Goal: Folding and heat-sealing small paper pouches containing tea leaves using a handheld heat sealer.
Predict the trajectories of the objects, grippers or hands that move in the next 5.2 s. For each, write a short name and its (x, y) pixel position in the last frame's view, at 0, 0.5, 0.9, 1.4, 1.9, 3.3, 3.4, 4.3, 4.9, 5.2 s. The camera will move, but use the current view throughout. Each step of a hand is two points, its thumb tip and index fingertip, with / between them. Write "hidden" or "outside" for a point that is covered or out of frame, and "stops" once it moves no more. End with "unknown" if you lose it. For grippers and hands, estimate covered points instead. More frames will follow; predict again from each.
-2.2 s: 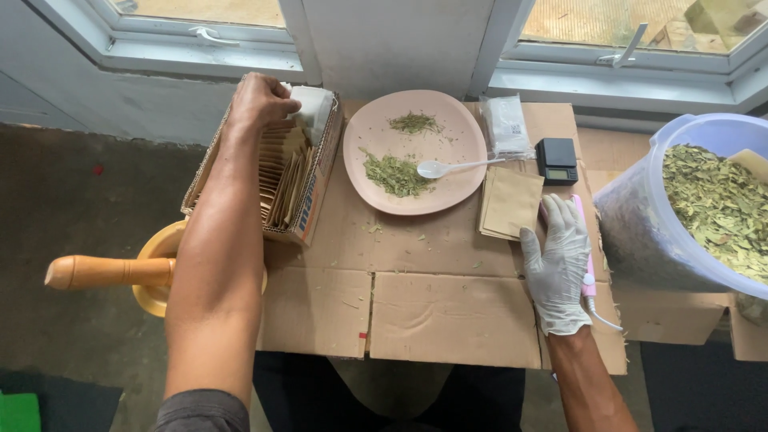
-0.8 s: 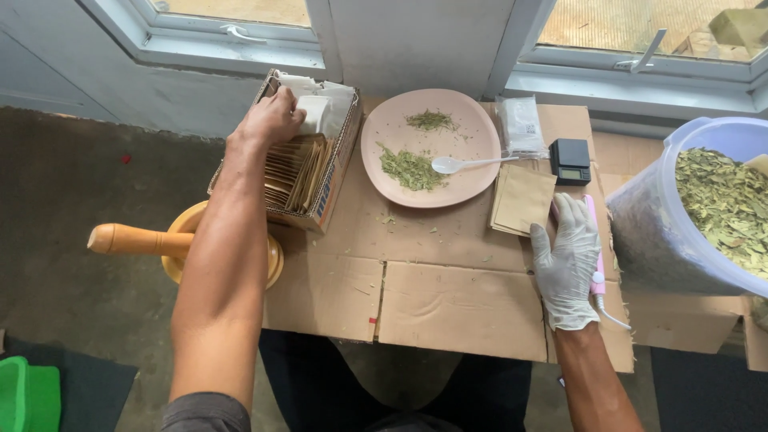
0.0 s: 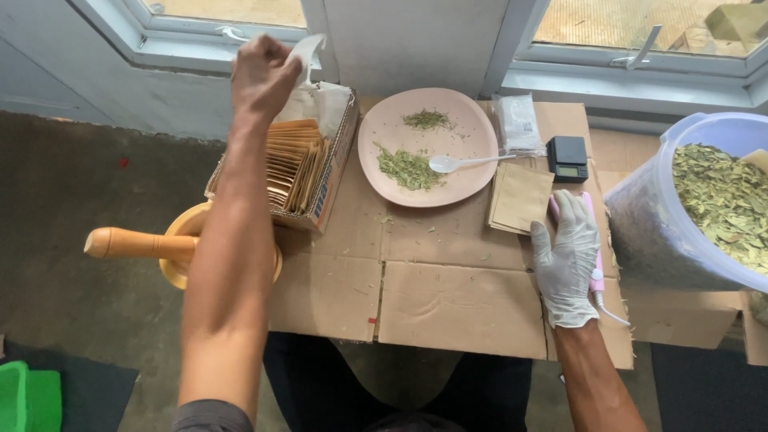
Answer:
white tea bag with string: (307, 58) (444, 208) (436, 223) (430, 228) (426, 221) (437, 231) (432, 237) (449, 223) (448, 208) (444, 199)
left hand: (297, 61)/(286, 59) (434, 203)/(433, 192) (430, 217)/(433, 206) (438, 219)/(436, 213) (426, 204)/(432, 210) (439, 220)/(438, 209) (438, 223)/(441, 210) (439, 215)/(441, 213) (435, 205)/(436, 200) (442, 215)/(432, 205)
right hand: (537, 224)/(558, 192) (519, 212)/(531, 178) (444, 215)/(450, 200) (440, 224)/(446, 215) (443, 212)/(442, 222) (448, 222)/(450, 220) (443, 229)/(444, 226) (475, 214)/(476, 211) (558, 245)/(600, 227) (531, 229)/(528, 230)

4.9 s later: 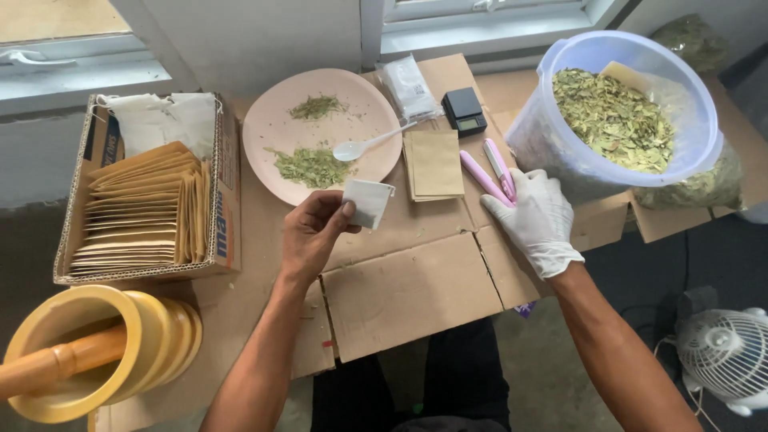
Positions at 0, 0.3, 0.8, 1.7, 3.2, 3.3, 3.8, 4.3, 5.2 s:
white tea bag with string: (366, 203) (359, 195) (359, 206) (383, 225) (394, 227) (395, 225) (389, 221) (373, 213) (392, 231)
pink handheld heat sealer: (497, 180) (497, 180) (497, 180) (497, 180) (497, 180) (497, 180) (497, 180) (496, 177) (499, 224)
left hand: (351, 205)/(351, 198) (362, 213)/(348, 206) (366, 217)/(357, 217) (359, 208)/(365, 213) (383, 230)/(354, 172) (372, 221)/(316, 163) (395, 245)/(380, 181) (377, 228)/(348, 167) (398, 250)/(379, 181)
right hand: (481, 204)/(512, 174) (454, 199)/(452, 200) (354, 211)/(361, 201) (386, 220)/(382, 219) (393, 216)/(392, 210) (395, 215)/(392, 210) (391, 205)/(389, 201) (491, 183)/(521, 152) (488, 251)/(488, 198)

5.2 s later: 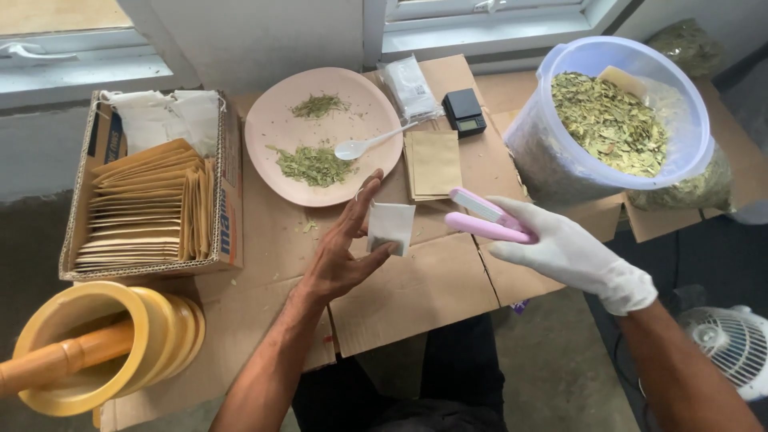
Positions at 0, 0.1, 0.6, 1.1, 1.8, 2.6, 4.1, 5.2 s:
white tea bag with string: (390, 228) (394, 230) (402, 244) (403, 245) (402, 245) (399, 249) (396, 242) (397, 239)
pink handheld heat sealer: (494, 221) (475, 221) (436, 230) (432, 232) (429, 232) (428, 240) (424, 228) (424, 225)
left hand: (396, 246)/(378, 179) (400, 247)/(384, 181) (407, 254)/(401, 193) (408, 256)/(406, 194) (406, 252)/(397, 189) (408, 252)/(399, 188) (403, 248)/(385, 176) (404, 246)/(381, 174)
right hand: (483, 247)/(484, 195) (469, 252)/(470, 203) (430, 252)/(429, 217) (427, 250)/(426, 224) (424, 248)/(426, 222) (426, 256)/(424, 236) (421, 246)/(423, 217) (423, 240)/(425, 214)

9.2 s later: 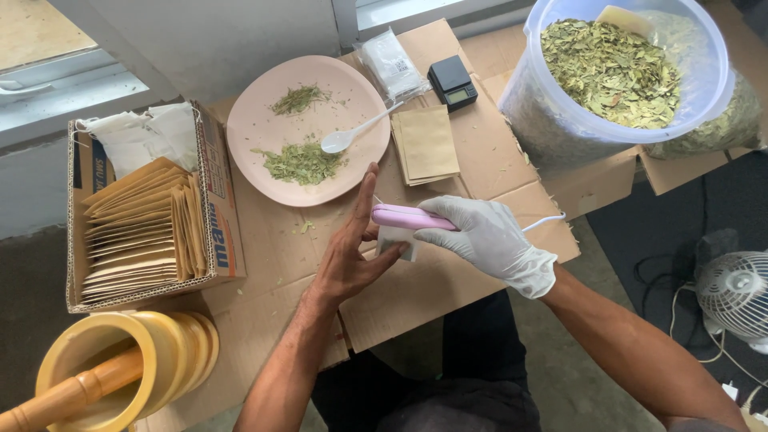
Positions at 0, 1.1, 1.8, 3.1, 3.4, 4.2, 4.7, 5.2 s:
white tea bag with string: (396, 239) (394, 240) (395, 242) (394, 243) (393, 241) (394, 237) (382, 219) (369, 210)
pink handheld heat sealer: (420, 218) (418, 220) (422, 223) (421, 223) (420, 221) (427, 215) (495, 157) (492, 158)
left hand: (405, 244)/(372, 171) (403, 243)/(370, 170) (406, 245)/(373, 172) (408, 245)/(372, 169) (405, 245)/(369, 169) (400, 242)/(360, 168) (386, 230)/(337, 160) (369, 222)/(320, 167)
right hand: (418, 236)/(418, 208) (417, 239)/(418, 211) (419, 241)/(416, 214) (419, 242)/(415, 213) (418, 237)/(415, 210) (421, 237)/(421, 191) (480, 181)/(505, 141) (473, 172)/(506, 135)

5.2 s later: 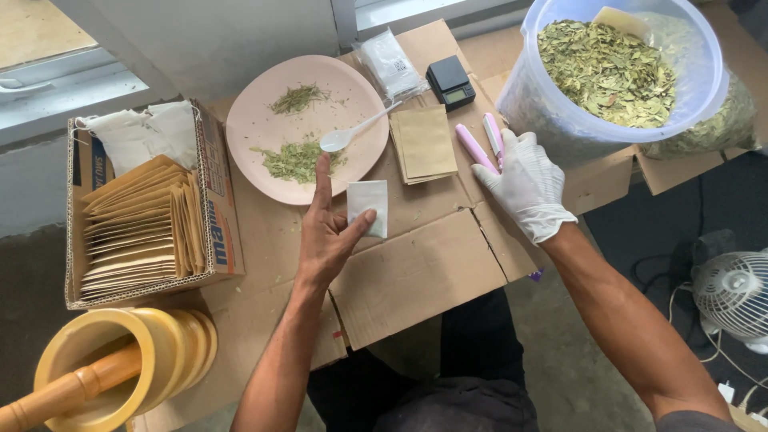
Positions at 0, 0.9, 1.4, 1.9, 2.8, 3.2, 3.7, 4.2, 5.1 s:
white tea bag with string: (367, 208) (357, 200) (357, 201) (360, 206) (376, 218) (379, 220) (394, 179) (423, 182) (403, 218)
brown paper pouch: (424, 143) (424, 143) (419, 144) (404, 130) (377, 250) (376, 254) (362, 222) (354, 221) (362, 218)
left hand: (368, 220)/(319, 165) (357, 205)/(302, 153) (364, 208)/(306, 151) (366, 214)/(309, 156) (378, 228)/(337, 156) (382, 233)/(346, 164) (369, 219)/(295, 157) (363, 220)/(283, 167) (401, 246)/(366, 178)
right hand: (471, 171)/(503, 133) (431, 188)/(423, 150) (432, 177)/(427, 169) (430, 123)/(424, 94) (383, 185)/(376, 167) (382, 217)/(384, 193) (389, 176)/(392, 152) (424, 168)/(414, 153) (378, 216)/(381, 213)

